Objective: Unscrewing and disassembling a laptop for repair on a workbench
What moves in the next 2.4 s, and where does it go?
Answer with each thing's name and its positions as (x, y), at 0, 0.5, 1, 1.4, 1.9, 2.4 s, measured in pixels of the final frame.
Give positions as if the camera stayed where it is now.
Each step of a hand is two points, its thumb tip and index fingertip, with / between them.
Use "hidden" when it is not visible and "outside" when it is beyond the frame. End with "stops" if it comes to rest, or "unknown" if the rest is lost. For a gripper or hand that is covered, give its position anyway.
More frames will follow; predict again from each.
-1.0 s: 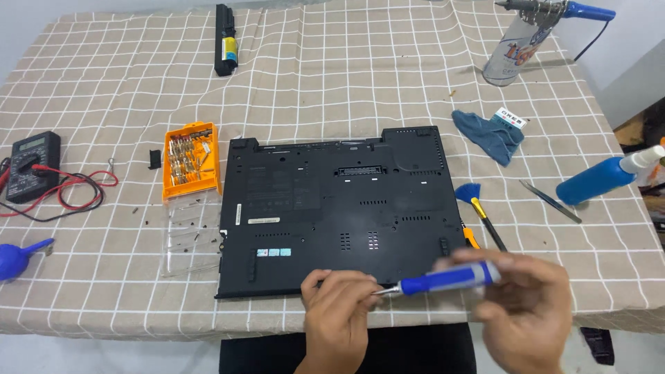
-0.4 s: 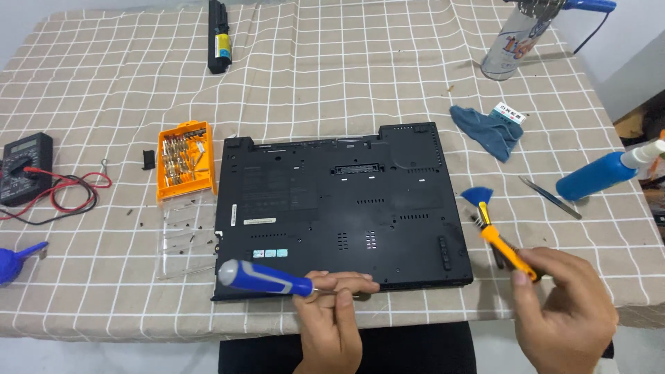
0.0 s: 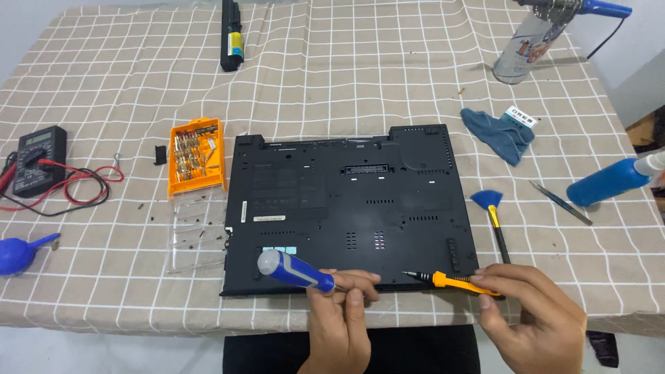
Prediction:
blue and grey screwdriver: (302, 274) (293, 285) (362, 235) (340, 241) (162, 242) (248, 260)
orange and black screwdriver: (452, 282) (455, 281) (455, 282) (386, 266) (318, 199) (297, 193)
left hand: (353, 291)/(355, 284) (361, 301)/(343, 305) (392, 282)/(378, 273) (337, 270)/(311, 283) (174, 270)/(181, 273) (209, 269)/(199, 273)
right hand: (479, 287)/(476, 277) (484, 287)/(479, 276) (490, 285)/(485, 277) (429, 267)/(424, 259) (342, 224)/(352, 202) (219, 281)/(218, 251)

